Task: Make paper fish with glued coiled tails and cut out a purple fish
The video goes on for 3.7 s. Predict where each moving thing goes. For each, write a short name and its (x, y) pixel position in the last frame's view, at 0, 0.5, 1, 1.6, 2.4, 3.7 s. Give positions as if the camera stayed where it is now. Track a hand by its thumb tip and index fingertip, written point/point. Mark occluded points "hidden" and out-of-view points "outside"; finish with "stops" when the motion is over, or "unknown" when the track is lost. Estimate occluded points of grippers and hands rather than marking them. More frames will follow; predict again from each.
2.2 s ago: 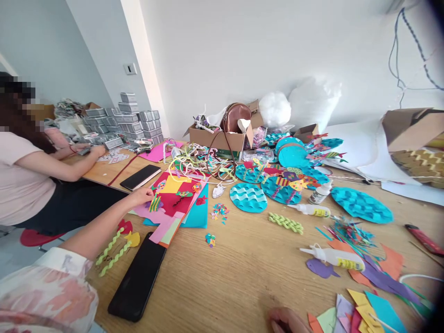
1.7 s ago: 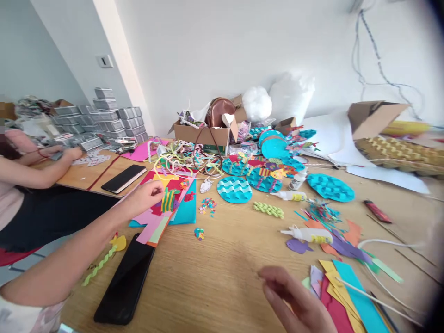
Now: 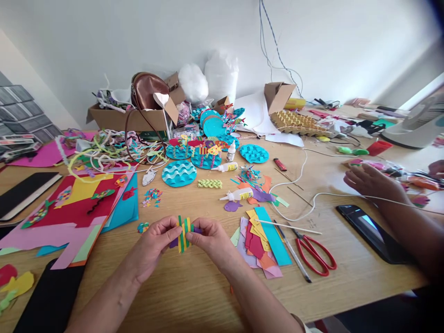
purple paper fish with green and yellow stripes: (184, 234) (186, 253) (186, 245) (185, 245) (187, 245) (190, 248)
left hand: (185, 227)/(179, 237) (187, 245)/(184, 256) (190, 236)/(185, 248) (190, 239)/(185, 250) (189, 238)/(186, 249) (194, 248)/(193, 250)
right hand: (183, 236)/(189, 238) (184, 254)/(189, 258) (184, 248)/(186, 252) (186, 246)/(193, 253) (187, 247)/(195, 251) (238, 238)/(237, 232)

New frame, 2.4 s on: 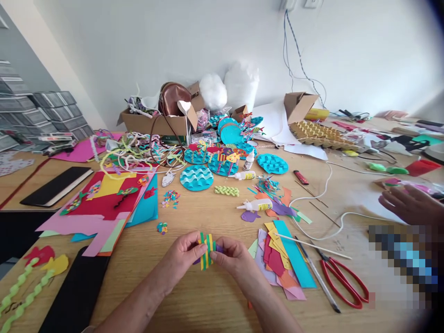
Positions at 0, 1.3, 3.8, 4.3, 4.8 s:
purple paper fish with green and yellow stripes: (206, 250) (209, 254) (94, 191) stops
left hand: (212, 244)/(205, 254) (215, 254)/(212, 256) (150, 181)/(149, 177) unknown
right hand: (209, 252)/(214, 257) (259, 250)/(256, 244) unknown

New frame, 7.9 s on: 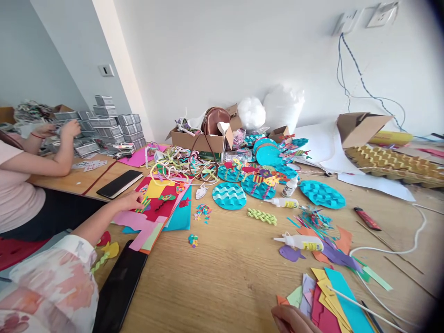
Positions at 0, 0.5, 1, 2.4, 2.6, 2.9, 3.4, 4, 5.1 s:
purple paper fish with green and yellow stripes: (144, 201) (197, 204) (265, 262) (235, 259) (234, 257) (234, 260) (234, 254) (249, 268) (241, 264)
red-handled scissors: outside outside outside outside outside outside outside (291, 268) (281, 262)
left hand: (149, 192)/(149, 191) (201, 212)/(202, 208) (272, 258)/(268, 260) (240, 257)/(234, 261) (241, 258)/(233, 258) (239, 258)/(230, 244) (235, 249)/(228, 234) (246, 263)/(242, 243) (236, 254)/(246, 261)

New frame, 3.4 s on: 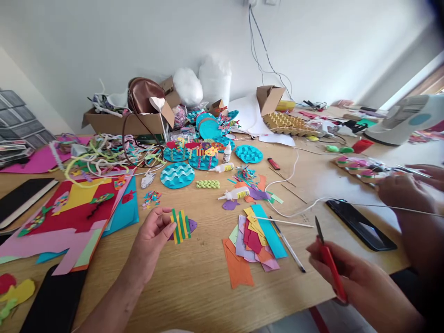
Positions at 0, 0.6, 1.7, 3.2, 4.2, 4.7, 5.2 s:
purple paper fish with green and yellow stripes: (180, 226) (191, 231) (184, 232) (181, 223) (173, 215) (174, 216) (177, 216)
red-handled scissors: (329, 262) (220, 217) (214, 215) (207, 215) (197, 245) stops
left hand: (178, 222)/(172, 211) (187, 229)/(184, 214) (177, 225)/(186, 228) (188, 224)/(185, 224) (181, 212)/(173, 208) (186, 212)/(178, 211) (189, 212)/(182, 212)
right hand: (306, 258)/(309, 255) (202, 226)/(209, 223) (201, 214)/(204, 218) (191, 222)/(198, 213) (190, 238)/(199, 248) (189, 239)/(200, 253) (190, 238)/(200, 254)

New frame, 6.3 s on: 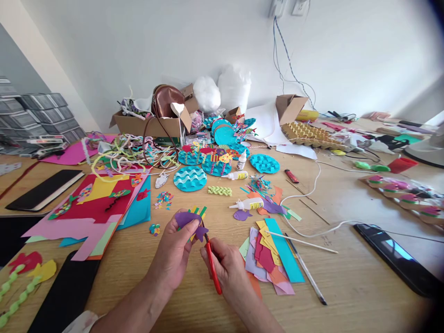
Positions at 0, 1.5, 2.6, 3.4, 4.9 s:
purple paper fish with green and yellow stripes: (189, 223) (190, 230) (185, 234) (190, 239) (189, 243)
red-handled scissors: (211, 257) (213, 263) (213, 270) (217, 271) (217, 274)
left hand: (201, 219)/(194, 219) (200, 228)/(193, 227) (197, 233)/(194, 232) (200, 239)/(198, 237) (202, 241)/(195, 242)
right hand: (200, 248)/(211, 264) (202, 253)/(216, 271) (203, 263)/(215, 279) (205, 262)/(219, 278) (206, 266)/(218, 283)

